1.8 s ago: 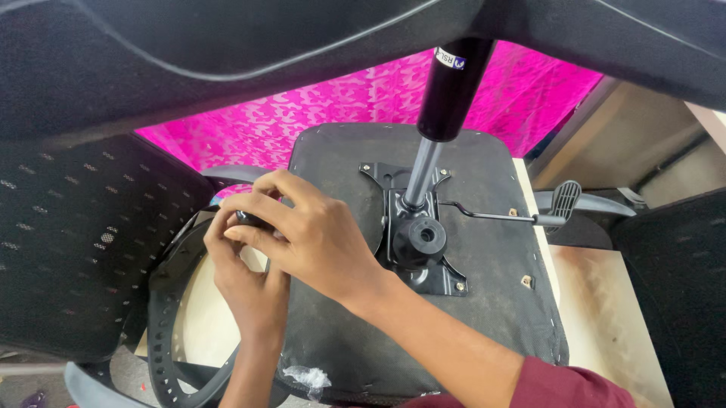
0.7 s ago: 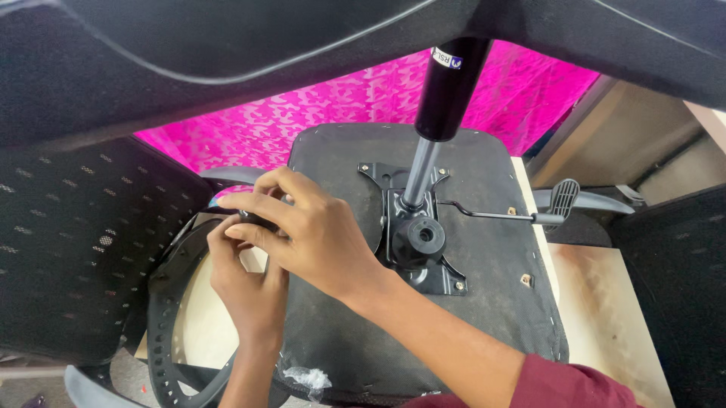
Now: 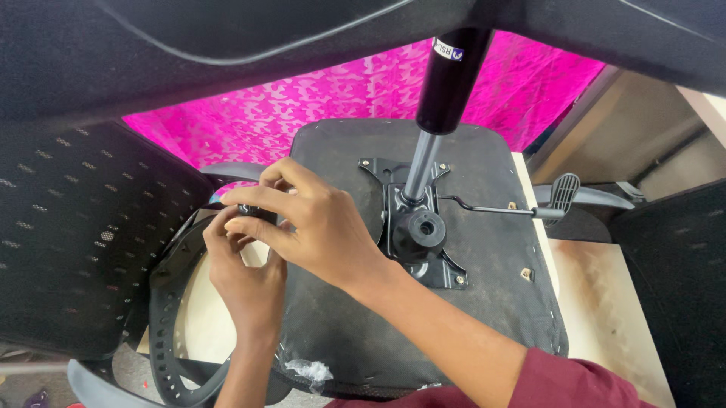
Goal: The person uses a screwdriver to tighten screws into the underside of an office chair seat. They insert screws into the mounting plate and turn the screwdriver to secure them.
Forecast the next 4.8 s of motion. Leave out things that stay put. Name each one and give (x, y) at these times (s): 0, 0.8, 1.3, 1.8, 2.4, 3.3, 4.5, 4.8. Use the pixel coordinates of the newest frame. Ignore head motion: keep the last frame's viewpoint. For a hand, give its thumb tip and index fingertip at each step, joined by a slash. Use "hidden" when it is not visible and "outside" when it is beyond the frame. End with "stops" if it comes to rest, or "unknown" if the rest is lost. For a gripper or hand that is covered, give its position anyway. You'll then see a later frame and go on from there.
black-handled screwdriver: (256, 214) (259, 211) (248, 211) (247, 217) (250, 206) (351, 178) (361, 174) (362, 175)
silver screw: hidden hidden hidden hidden hidden (396, 294) (374, 284) (369, 282)
left hand: (281, 229)/(237, 206) (274, 235)/(248, 216) (274, 238)/(251, 215) (271, 239)/(252, 220) (300, 251)/(252, 219) (396, 329)/(393, 305) (393, 303)/(387, 298) (368, 285)/(359, 278)
right hand: (242, 226)/(229, 199) (248, 219)/(225, 187) (247, 213)/(220, 184) (231, 224)/(216, 199) (245, 211)/(224, 180) (353, 169)/(374, 140) (372, 163)/(395, 140) (372, 165)/(395, 142)

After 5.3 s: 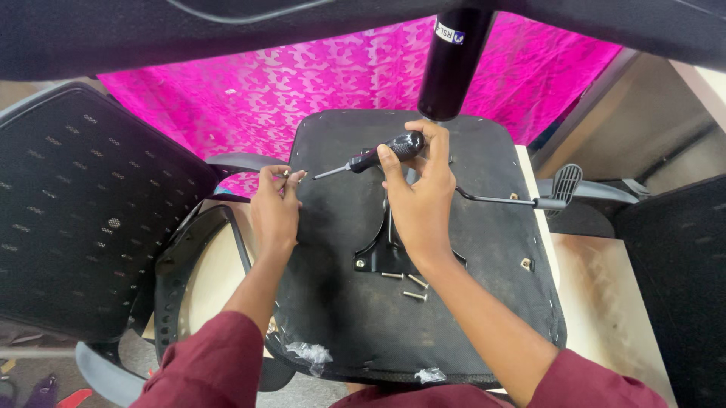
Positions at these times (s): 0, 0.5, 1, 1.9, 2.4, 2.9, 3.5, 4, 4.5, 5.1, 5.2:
black-handled screwdriver: (372, 156) (373, 156) (373, 157) (372, 159) (361, 144) (318, 128) (295, 123) (291, 113) (286, 112) (291, 106) (296, 108)
silver screw: (286, 179) (289, 164) (290, 178) (290, 176) (287, 179) (290, 177) (284, 180) (298, 173) stops
left hand: (295, 176)/(286, 175) (294, 170)/(291, 163) (302, 167)/(298, 158) (302, 164)/(298, 162) (302, 165)/(294, 163) (304, 167)/(294, 163) (309, 157)/(275, 139) (303, 108)/(272, 72) (297, 109)/(269, 82) (307, 104)/(274, 70) (307, 107)/(271, 89)
right hand: (381, 149)/(406, 128) (380, 148)/(407, 128) (380, 150)/(405, 129) (380, 151)/(403, 131) (373, 136)/(393, 115) (315, 110)/(326, 81) (278, 100)/(278, 70) (280, 92)/(270, 57) (277, 94)/(269, 63) (281, 84)/(273, 56) (284, 88)/(281, 62)

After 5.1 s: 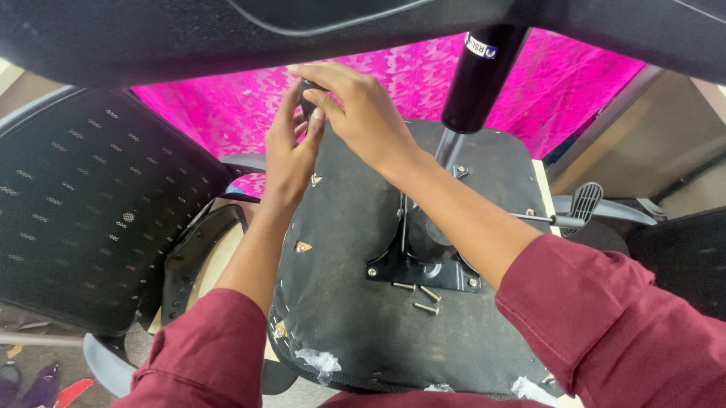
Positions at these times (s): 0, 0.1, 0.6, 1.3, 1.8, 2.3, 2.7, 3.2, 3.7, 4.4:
left hand: (327, 112)/(296, 77) (326, 115)/(291, 95) (320, 115)/(304, 86) (320, 117)/(294, 88) (323, 112)/(290, 70) (328, 122)/(300, 94) (326, 116)/(310, 87) (332, 126)/(297, 86) (331, 126)/(295, 76) (334, 135)/(294, 83)
right hand: (304, 92)/(297, 64) (306, 96)/(304, 70) (300, 95)/(297, 63) (302, 99)/(301, 73) (301, 86)/(296, 54) (309, 102)/(309, 79) (306, 90)/(301, 65) (307, 107)/(306, 87) (305, 93)/(298, 57) (302, 104)/(302, 74)

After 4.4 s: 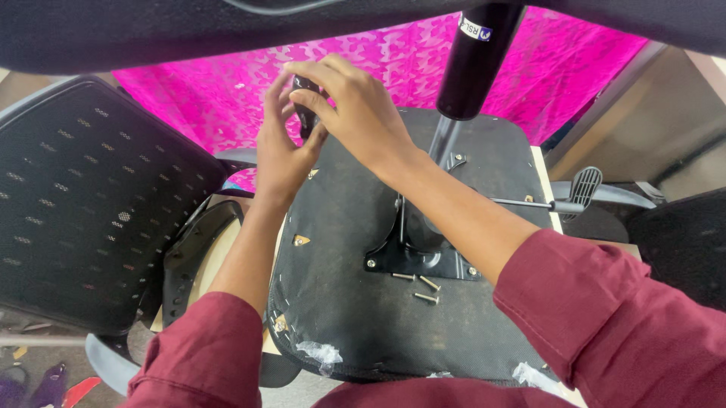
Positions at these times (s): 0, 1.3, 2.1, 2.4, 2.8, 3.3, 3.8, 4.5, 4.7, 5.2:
left hand: (327, 128)/(284, 76) (331, 121)/(297, 81) (325, 119)/(295, 88) (332, 121)/(301, 90) (328, 119)/(300, 94) (329, 121)/(294, 73) (328, 126)/(300, 101) (327, 129)/(296, 102) (327, 125)/(311, 90) (324, 127)/(299, 103)
right hand: (293, 97)/(291, 66) (307, 94)/(302, 69) (308, 102)/(306, 74) (312, 102)/(310, 83) (310, 101)/(308, 78) (306, 96)/(295, 64) (308, 102)/(310, 77) (310, 96)/(304, 73) (308, 96)/(298, 77) (307, 96)/(293, 55)

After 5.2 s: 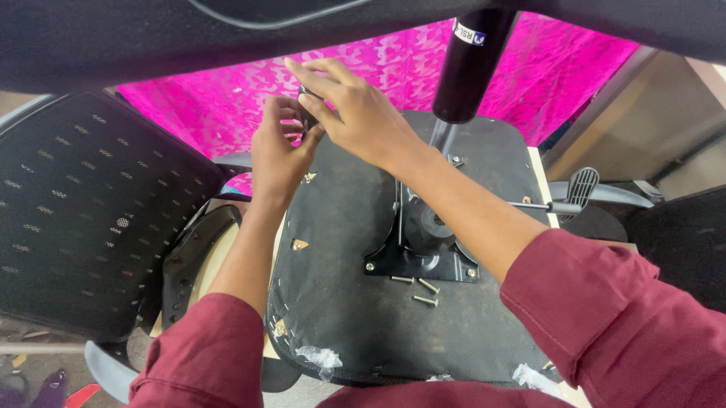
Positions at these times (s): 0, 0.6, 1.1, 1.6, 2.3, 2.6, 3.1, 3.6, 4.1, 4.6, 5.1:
left hand: (321, 130)/(294, 107) (323, 138)/(297, 100) (325, 129)/(311, 96) (330, 134)/(306, 105) (324, 131)/(306, 106) (323, 131)/(308, 108) (332, 138)/(304, 103) (326, 132)/(308, 113) (325, 128)/(304, 93) (323, 131)/(294, 102) (328, 121)/(297, 77)
right hand: (302, 100)/(288, 60) (312, 109)/(312, 86) (311, 94)/(295, 57) (310, 107)/(303, 81) (300, 98)/(284, 63) (305, 98)/(289, 57) (311, 106)/(306, 84) (310, 109)/(306, 72) (306, 110)/(291, 79) (306, 112)/(298, 81) (303, 103)/(290, 65)

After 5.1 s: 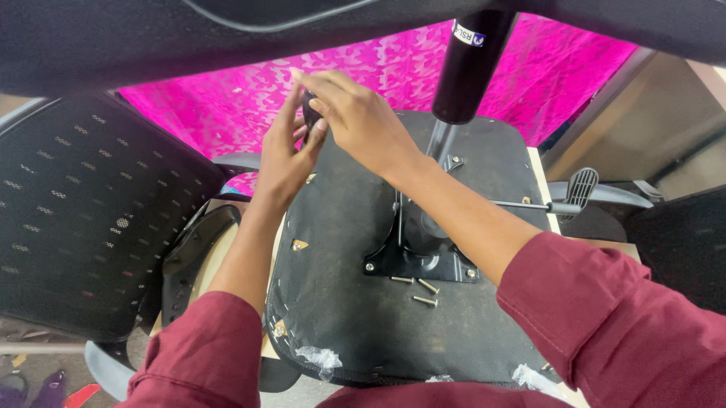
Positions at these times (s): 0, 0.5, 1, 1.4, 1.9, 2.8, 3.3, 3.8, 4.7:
left hand: (328, 120)/(297, 76) (328, 133)/(306, 105) (324, 127)/(310, 95) (322, 121)/(304, 87) (324, 135)/(296, 106) (323, 127)/(310, 100) (323, 141)/(303, 105) (320, 135)/(303, 112) (323, 128)/(306, 93)
right hand: (303, 102)/(291, 65) (309, 112)/(312, 89) (305, 104)/(289, 59) (304, 106)/(288, 72) (308, 115)/(312, 92) (305, 106)/(291, 75) (303, 109)/(311, 88) (297, 109)/(304, 80) (303, 107)/(293, 79)

